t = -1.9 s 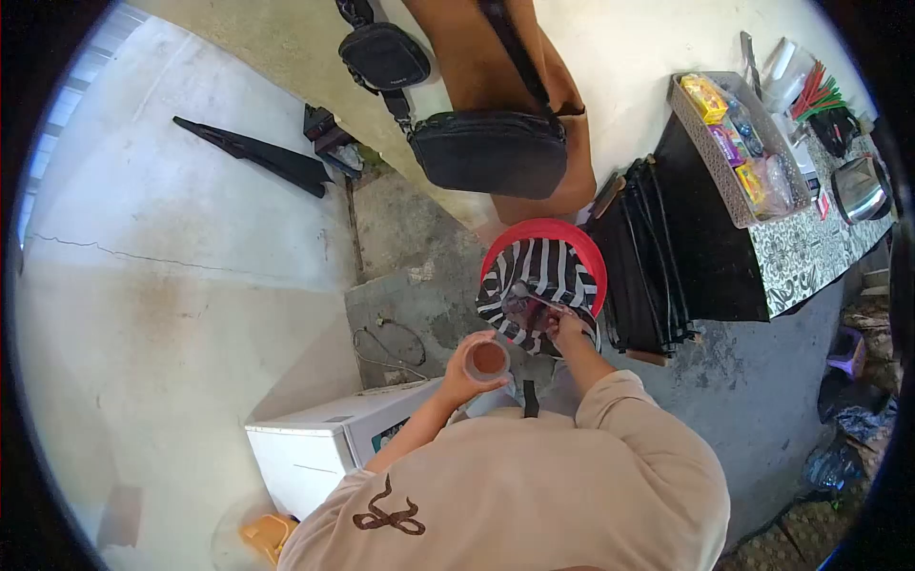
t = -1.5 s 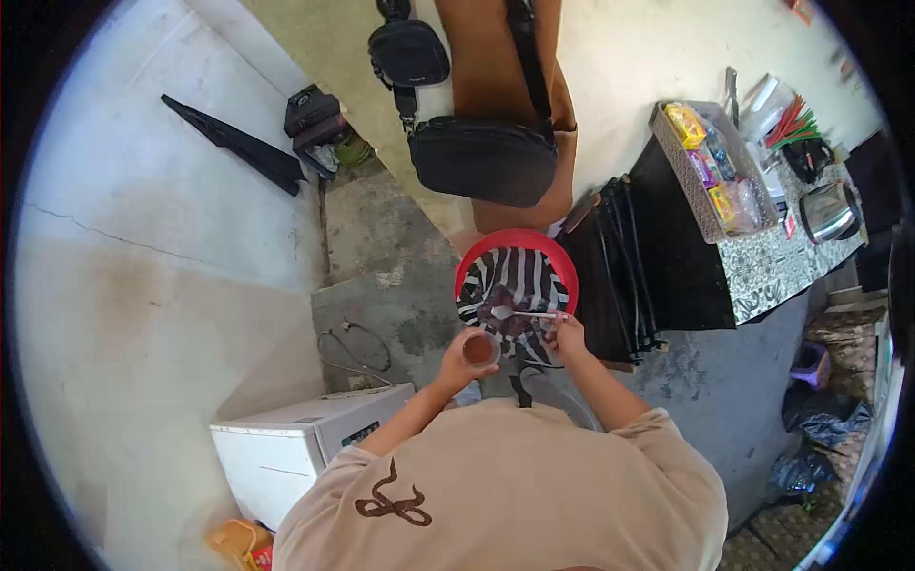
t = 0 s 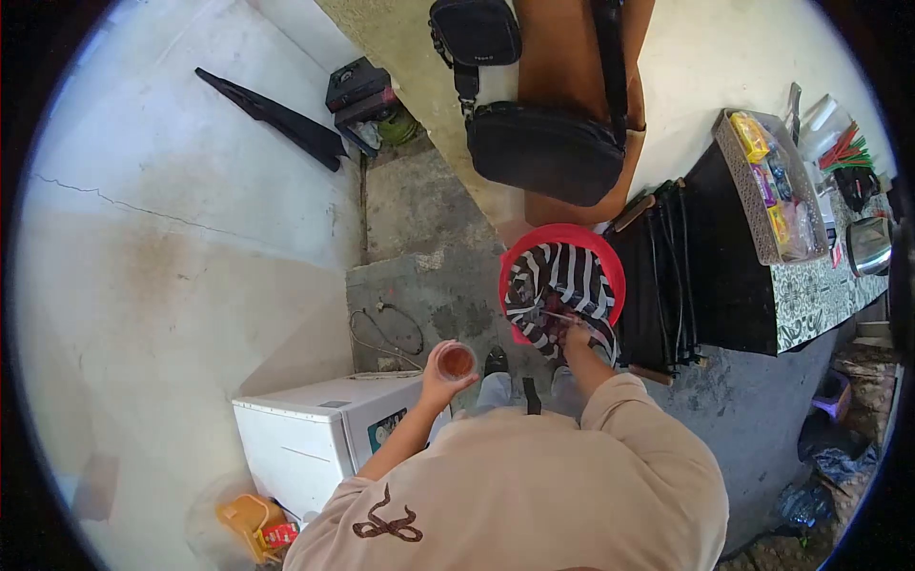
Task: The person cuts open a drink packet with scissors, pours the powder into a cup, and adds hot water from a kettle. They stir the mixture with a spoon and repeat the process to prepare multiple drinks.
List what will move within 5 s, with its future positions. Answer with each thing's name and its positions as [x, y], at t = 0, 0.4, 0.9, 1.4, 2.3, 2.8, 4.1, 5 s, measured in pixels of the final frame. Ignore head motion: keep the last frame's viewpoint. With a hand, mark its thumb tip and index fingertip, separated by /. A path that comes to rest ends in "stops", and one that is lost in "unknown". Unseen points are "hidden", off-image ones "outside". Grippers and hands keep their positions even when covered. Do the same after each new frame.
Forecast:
clear plastic cup of reddish drink: [456, 363] [474, 356] [525, 349] [502, 347] [421, 372] [445, 353] [461, 338] [582, 415]
metal spoon: [555, 315] [560, 310] [579, 322] [553, 337] [570, 309] [567, 310] [558, 317] [596, 421]
left hand: [478, 378]/[449, 342] [495, 375]/[473, 337] [534, 374]/[532, 329] [514, 370]/[506, 329] [445, 387]/[413, 353] [467, 372]/[444, 333] [472, 363]/[467, 320] [578, 438]/[598, 401]
right hand: [573, 314]/[565, 313] [584, 316]/[576, 318] [629, 327]/[616, 326] [591, 348]/[582, 342] [583, 317]/[580, 315] [593, 317]/[587, 317] [586, 331]/[578, 329] [549, 467]/[597, 465]

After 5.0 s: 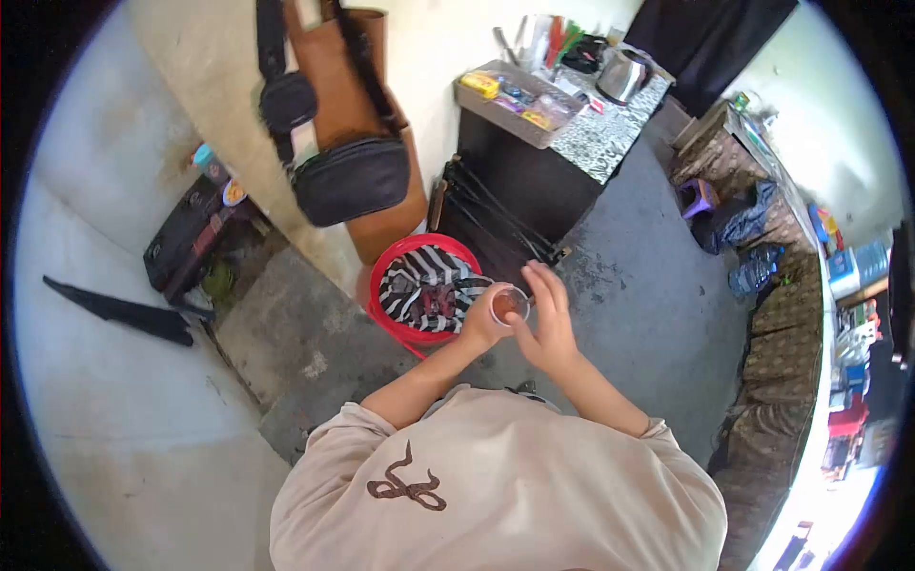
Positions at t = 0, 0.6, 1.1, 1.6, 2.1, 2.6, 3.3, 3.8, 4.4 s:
clear plastic cup of reddish drink: [508, 305] [708, 326] [723, 309] [722, 186] [697, 126] [671, 100] [622, 65] [645, 75] [651, 76]
metal spoon: [520, 300] [709, 318] [720, 310] [717, 183] [686, 117] [651, 92] [604, 61] [633, 71] [641, 74]
steel electric kettle: [623, 76] [623, 76] [623, 76] [623, 76] [623, 76] [623, 76] [639, 71] [663, 68] [668, 66]
left hand: [522, 321]/[508, 288] [698, 341]/[699, 307] [711, 326]/[711, 297] [718, 202]/[710, 182] [696, 135]/[682, 122] [664, 107]/[649, 98] [616, 72]/[604, 65] [641, 83]/[632, 74] [651, 84]/[639, 75]
right hand: [513, 311]/[533, 267] [694, 301]/[693, 278] [726, 295]/[735, 278] [762, 261]/[762, 256] [756, 218]/[754, 215] [687, 102]/[684, 93] [656, 64]/[655, 58] [671, 60]/[666, 53] [673, 56]/[667, 50]

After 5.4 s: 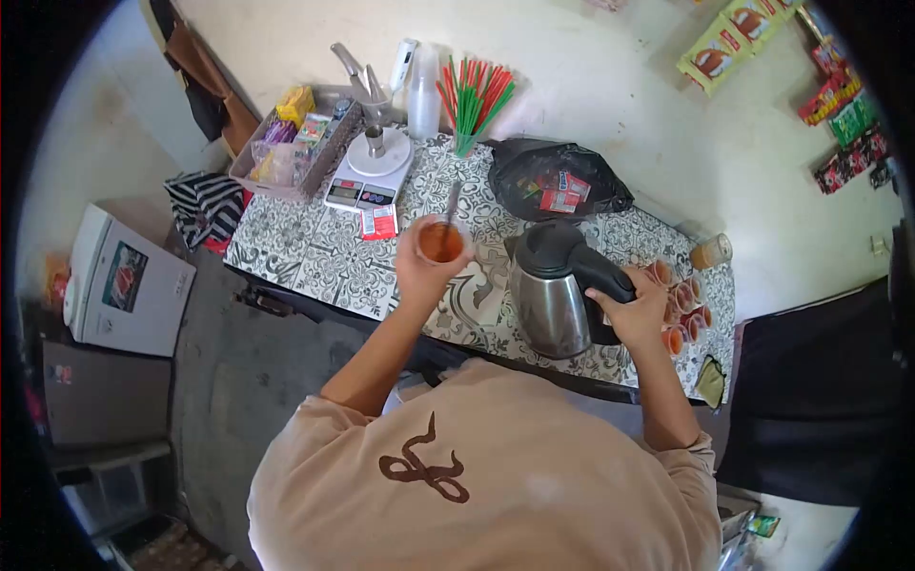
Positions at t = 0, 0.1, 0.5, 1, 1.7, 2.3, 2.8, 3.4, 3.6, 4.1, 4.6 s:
clear plastic cup of reddish drink: [440, 243] [422, 236] [462, 270] [620, 362] [644, 334] stops
metal spoon: [450, 210] [429, 201] [497, 227] [685, 369] [696, 361] [676, 370] [670, 351] hidden hidden hidden hidden
steel electric kettle: [556, 290] [549, 277] [525, 252] stops
left hand: [469, 254]/[435, 220] [455, 248]/[417, 211] [504, 307]/[489, 239] [630, 397]/[651, 354] [666, 354]/[664, 324] [641, 357]/[635, 310] [575, 371]/[581, 350] [336, 183]/[331, 173] [364, 133]/[360, 119] [362, 134]/[360, 119] [352, 141]/[348, 124]
right hand: [591, 293]/[608, 278] [586, 284]/[604, 271] [564, 281]/[587, 266] [680, 373]/[687, 359] [685, 384]/[693, 377] [655, 402]/[665, 398] [670, 375]/[671, 367] [687, 303]/[714, 308] [572, 136]/[599, 110] [411, 63]/[428, 48] [404, 15]/[426, 4]

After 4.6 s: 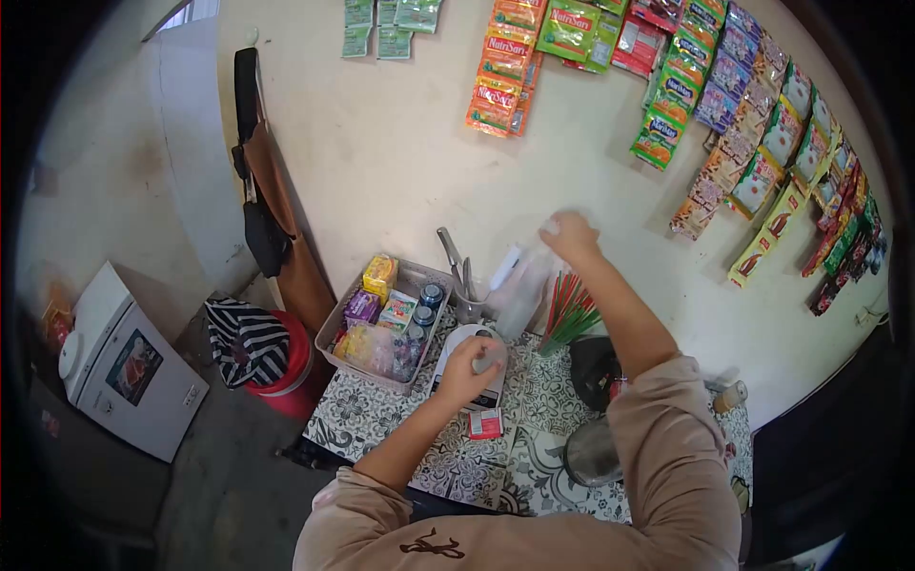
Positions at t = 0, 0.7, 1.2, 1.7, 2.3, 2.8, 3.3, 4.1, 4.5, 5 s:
red drink powder packet: [485, 424] [491, 425] [484, 418] [511, 446] [513, 458] [528, 434] [546, 409] [511, 423] [437, 457] [421, 454]
clear plastic cup: [550, 236] [455, 407] [448, 449] [490, 452] [499, 460] [470, 435] stops
left hand: [500, 363]/[496, 345] [476, 422]/[451, 383] [463, 466]/[444, 434] [496, 469]/[486, 432] [508, 476]/[501, 441] [482, 455]/[444, 422] [537, 420]/[538, 412] [509, 438]/[511, 424] [424, 470]/[421, 459] [408, 466]/[407, 460]
right hand: [540, 232]/[554, 221] [502, 434]/[510, 418] [489, 422]/[491, 416] [521, 449]/[519, 439] [527, 459]/[527, 449] [537, 435]/[537, 431] [589, 434]/[568, 418] [560, 359]/[561, 333] [522, 277]/[532, 259] [540, 249]/[550, 230]

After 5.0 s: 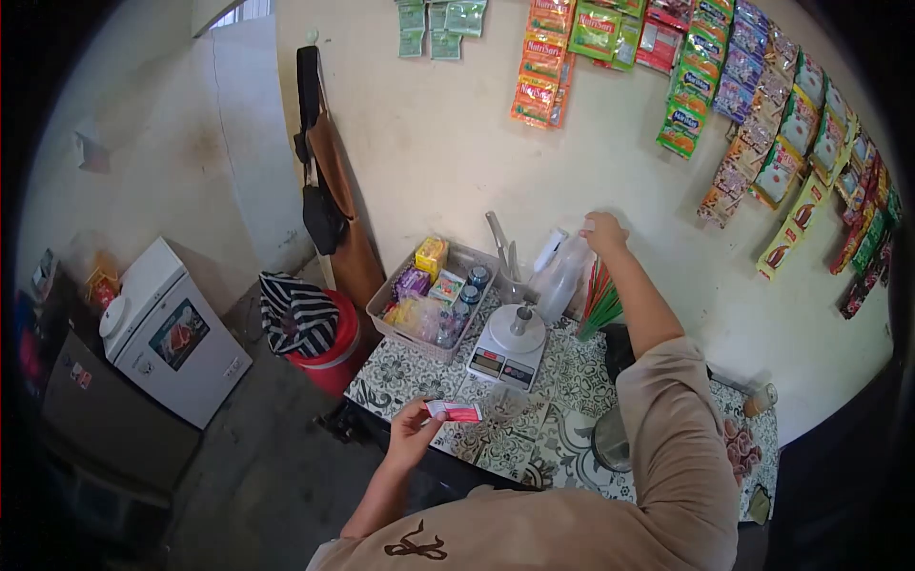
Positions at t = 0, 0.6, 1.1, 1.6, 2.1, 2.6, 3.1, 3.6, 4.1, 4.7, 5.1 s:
red drink powder packet: [455, 411] [563, 407] [589, 434] [506, 406] [500, 408] [523, 431] [558, 437] [610, 436] [585, 437] [597, 426] [667, 409]
clear plastic cup: hidden [607, 370] [643, 410] [596, 423] [556, 419] [550, 451] [564, 452] [554, 447] [544, 442] stops
stack of clear plastic cups: [576, 254] [589, 378] [619, 411] [528, 381] [519, 382] [544, 407] [570, 411] [595, 416] [478, 454] [508, 441] [596, 433]
left hand: [442, 415]/[442, 410] [546, 407]/[554, 400] [571, 435]/[580, 428] [490, 409]/[495, 403] [483, 412]/[487, 404] [507, 434]/[510, 426] [545, 443]/[550, 435] [592, 456]/[587, 442] [473, 492]/[472, 480] [486, 476]/[494, 468] [556, 459]/[568, 453]
right hand: [578, 232]/[588, 216] [617, 384]/[627, 351] [671, 412]/[683, 391] [615, 447]/[597, 440] [558, 444]/[567, 422] [548, 464]/[571, 433] [567, 461]/[594, 431] [610, 443]/[607, 435] [596, 444]/[598, 435] [601, 435]/[603, 429] [659, 421]/[658, 406]

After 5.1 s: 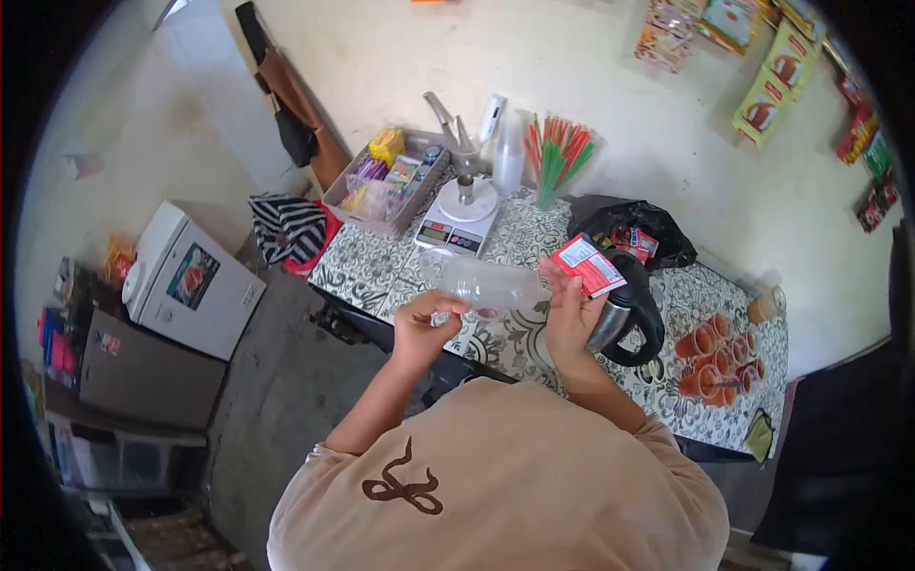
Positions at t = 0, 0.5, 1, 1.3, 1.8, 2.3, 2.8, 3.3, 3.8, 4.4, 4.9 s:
red drink powder packet: [588, 266] [624, 265] [617, 264] [653, 241] [632, 250] [600, 236] [480, 245] [407, 262] [394, 260] [410, 245] [437, 263]
stack of clear plastic cups: [493, 287] [534, 295] [519, 301] [553, 281] [537, 297] [510, 292] [430, 305] [303, 301] [314, 315] [327, 311] [394, 303]
clear plastic cup: hidden hidden hidden [449, 310] [388, 283] [387, 277] [376, 272] hidden hidden hidden hidden
left hand: [455, 317]/[463, 309] [497, 322]/[501, 305] [480, 323]/[483, 317] [409, 320]/[414, 314] [394, 307]/[396, 299] [399, 306]/[395, 282] [425, 339]/[411, 291] [309, 326]/[278, 306] [310, 334]/[280, 313] [323, 327]/[281, 303] [414, 323]/[357, 270]
right hand: [576, 279]/[576, 261] [612, 276]/[580, 267] [604, 277]/[570, 269] [639, 253]/[624, 234] [619, 266]/[602, 251] [588, 252]/[573, 239] [473, 262]/[464, 250] [415, 267]/[418, 260] [407, 262]/[408, 256] [421, 252]/[423, 247] [453, 263]/[452, 256]

